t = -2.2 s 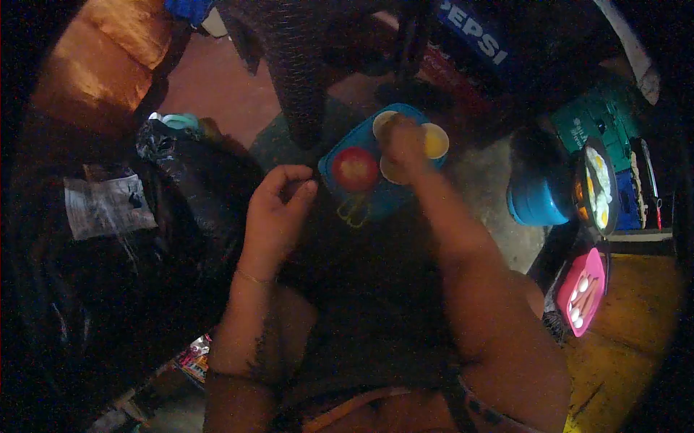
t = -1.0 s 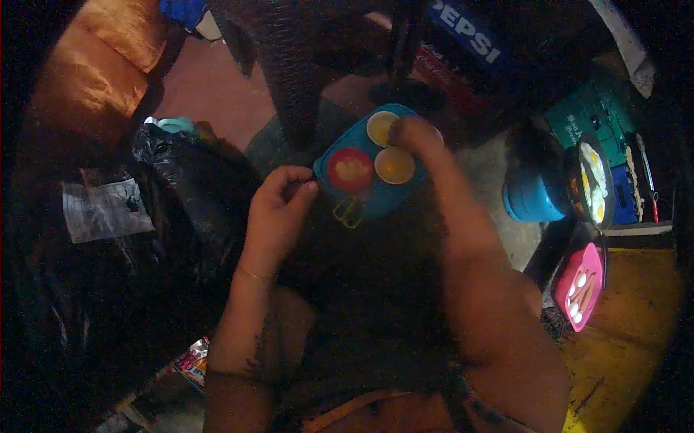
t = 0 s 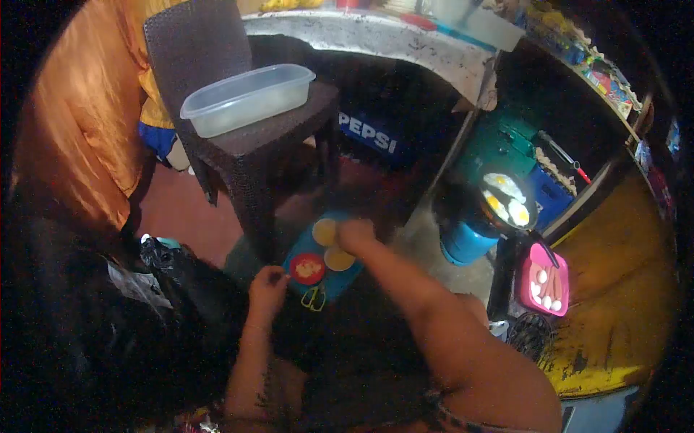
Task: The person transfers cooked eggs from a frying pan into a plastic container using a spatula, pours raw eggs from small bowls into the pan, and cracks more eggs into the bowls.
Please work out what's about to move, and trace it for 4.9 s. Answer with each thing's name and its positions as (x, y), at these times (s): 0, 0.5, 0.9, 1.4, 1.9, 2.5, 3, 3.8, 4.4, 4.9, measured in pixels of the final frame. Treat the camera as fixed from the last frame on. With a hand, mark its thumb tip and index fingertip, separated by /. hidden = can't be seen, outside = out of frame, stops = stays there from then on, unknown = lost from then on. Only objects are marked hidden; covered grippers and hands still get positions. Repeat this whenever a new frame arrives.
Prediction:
large clear plastic container: (490, 29) (490, 29) (490, 29) (464, 13) (507, 7) (370, 281) (441, 311) (485, 257) (513, 334) (513, 332)
metal spatula with purple handle: hidden hidden hidden hidden (520, 8) (361, 344) (381, 345) (491, 235) (512, 224) (520, 223)
left hand: (286, 275)/(280, 271) (283, 287)/(275, 281) (285, 298)/(279, 294) (295, 304)/(290, 296) (290, 296)/(283, 284) (307, 344)/(315, 312) (366, 374)/(346, 328) (470, 336)/(458, 315) (487, 230)/(497, 216) (505, 224)/(504, 220)
right hand: (340, 241)/(345, 232) outside outside/(470, 4) (482, 32)/(488, 7) (506, 37)/outside (389, 371)/(387, 335) (502, 354)/(477, 328) (499, 321)/(513, 290) (546, 375)/(534, 355) (545, 370)/(534, 353)

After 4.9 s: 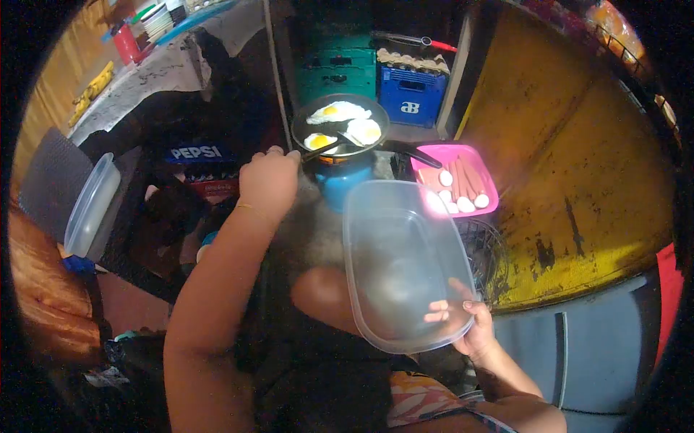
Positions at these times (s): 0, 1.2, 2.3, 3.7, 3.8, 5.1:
metal spatula with purple handle: (312, 154) (312, 154) (313, 147) (296, 140) (296, 139) (291, 150)
round fried egg: (319, 141) (319, 141) (325, 145) (334, 141) stops
left hand: (286, 170)/(289, 164) (282, 168)/(283, 165) (293, 166)/(294, 162) (264, 140)/(263, 139) (264, 143)/(263, 142) (265, 165)/(266, 163)
right hand: (468, 304)/(451, 281) (466, 298)/(449, 275) (465, 294)/(447, 272) (464, 289)/(445, 269) stops

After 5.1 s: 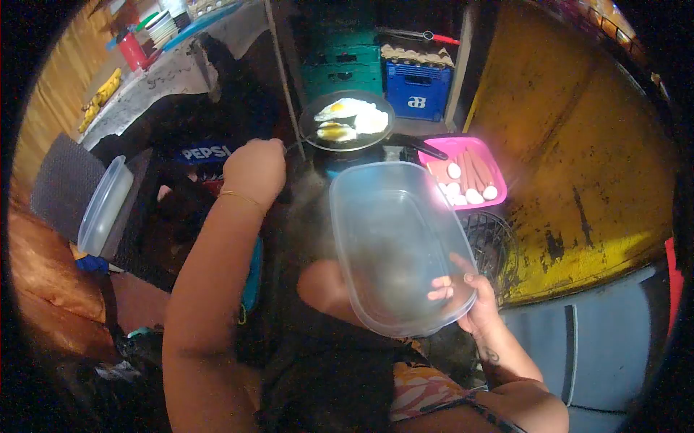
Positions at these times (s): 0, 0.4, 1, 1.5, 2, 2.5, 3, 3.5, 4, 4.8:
large clear plastic container: (403, 248) (405, 247) (401, 245) (392, 235) (396, 216) (422, 198) (427, 198) (426, 194) (409, 201) (406, 209)
metal spatula with purple handle: (295, 145) (290, 134) (281, 135) (277, 118) (278, 120) (286, 141) (309, 147) (285, 147) (286, 156) (281, 145)
round fried egg: (337, 132) (336, 134) (336, 134) (336, 134) (329, 130) (339, 131) (350, 130) (326, 129) (325, 129) (323, 115)
left hand: (271, 160)/(271, 159) (267, 154)/(267, 154) (256, 145)/(253, 139) (240, 99)/(242, 97) (243, 103)/(248, 101) (253, 143)/(263, 139) (283, 157)/(289, 151) (257, 157)/(259, 154) (258, 173)/(262, 168) (255, 163)/(257, 158)
right hand: (470, 275)/(452, 256) (470, 275)/(453, 256) (468, 269)/(450, 253) (466, 264)/(445, 242) (465, 248)/(443, 228) (483, 244)/(463, 222) (492, 248)/(468, 231) (488, 244)/(469, 226) (469, 247)/(456, 228) (467, 252)/(460, 231)

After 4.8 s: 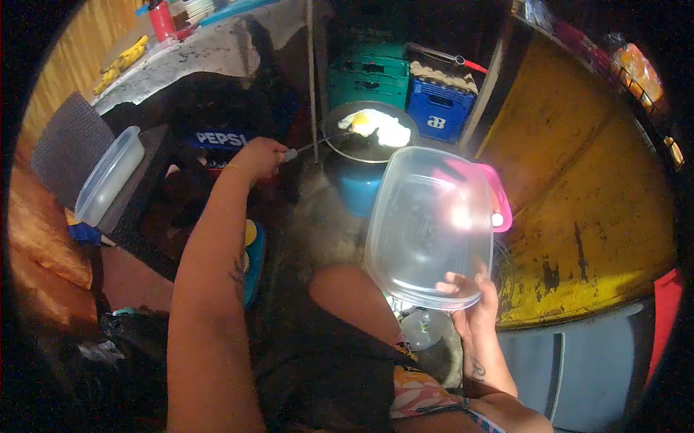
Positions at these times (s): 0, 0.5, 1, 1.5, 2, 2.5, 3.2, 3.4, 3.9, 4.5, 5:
large clear plastic container: (430, 227) (426, 230) (422, 227) (422, 226) (425, 230) (421, 226) (410, 236) (411, 240) (417, 242) (422, 240) (430, 240)
metal spatula with purple handle: (312, 145) (318, 153) (316, 151) (319, 125) (322, 133) (330, 138) (394, 193) (402, 191) (386, 208) (408, 233) (402, 225)
round fried egg: (364, 124) (368, 132) (363, 132) (374, 99) (374, 109) (390, 116) (436, 202) (421, 201) (433, 204) (462, 216) (454, 213)
left hand: (283, 158)/(285, 155) (289, 165)/(292, 162) (291, 159)/(288, 154) (292, 142)/(292, 139) (292, 148)/(291, 143) (294, 156)/(298, 149) (342, 198)/(356, 182) (347, 199)/(365, 180) (325, 222)/(340, 199) (354, 245)/(359, 230) (344, 241)/(350, 223)
right hand: (484, 274)/(476, 254) (478, 275)/(471, 255) (470, 272)/(469, 251) (469, 272)/(468, 249) (472, 276)/(467, 257) (460, 271)/(459, 254) (446, 295)/(439, 269) (446, 293)/(439, 273) (441, 296)/(441, 278) (434, 294)/(444, 273) (452, 296)/(453, 277)

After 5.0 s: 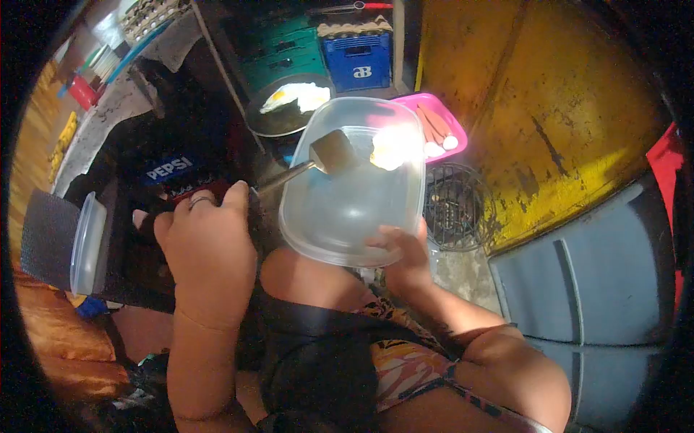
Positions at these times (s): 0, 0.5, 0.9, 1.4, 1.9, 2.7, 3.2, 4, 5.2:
large clear plastic container: (354, 182) (371, 187) (373, 186) (375, 178) (379, 179) (377, 179) (368, 178) (337, 185) (346, 197)
metal spatula with purple handle: (284, 176) (260, 164) (248, 135) (274, 121) (280, 120) (285, 115) (277, 125) (244, 140) (278, 169)
round fried egg: (390, 149) (404, 159) (402, 158) (402, 152) (406, 153) (406, 154) (395, 151) (365, 157) (379, 162)
round white fried egg: (313, 99) (313, 99) (313, 99) (313, 99) (313, 99) (315, 94) (311, 93) (289, 98) (337, 161)
left hand: (229, 211)/(234, 193) (224, 197)/(224, 183) (219, 145)/(220, 143) (258, 130)/(258, 126) (260, 127)/(262, 128) (263, 122)/(263, 125) (253, 140)/(252, 137) (224, 159)/(223, 156) (237, 209)/(242, 184)
right hand: (396, 233)/(398, 213) (422, 235)/(423, 217) (424, 232)/(425, 213) (423, 224)/(427, 205) (426, 227)/(427, 210) (426, 228)/(428, 209) (421, 223)/(418, 205) (380, 226)/(384, 212) (389, 264)/(381, 238)

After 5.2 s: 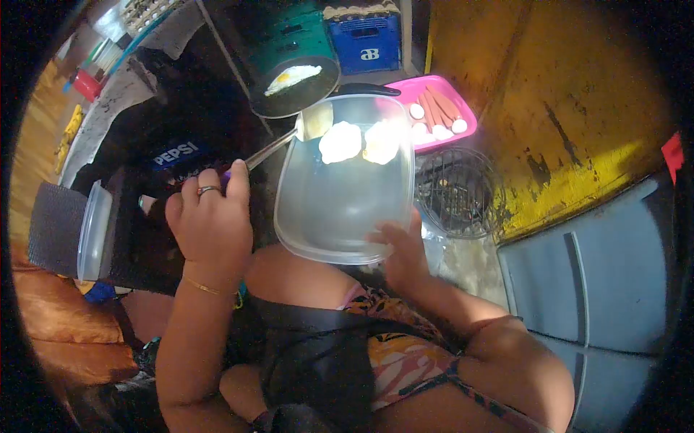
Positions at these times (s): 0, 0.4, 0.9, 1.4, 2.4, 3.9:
large clear plastic container: (346, 179) (343, 178) (356, 167) (368, 158) (369, 156) (341, 162)
metal spatula with purple handle: (270, 149) (258, 155) (245, 115) (251, 118) (238, 112) (256, 113)
round fried egg: (381, 143) (376, 143) (387, 132) (397, 127) (397, 124) (368, 126)
round white fried egg: (340, 143) (337, 144) (352, 133) (365, 127) (364, 124) (333, 130)
left hand: (229, 190)/(234, 165) (216, 195)/(217, 181) (226, 136)/(226, 134) (217, 140)/(226, 129) (215, 129)/(215, 131) (235, 137)/(236, 135)
right hand: (390, 248)/(381, 222) (387, 223)/(395, 201) (405, 215)/(410, 194) (415, 205)/(423, 189) (419, 205)/(426, 184) (400, 207)/(400, 184)

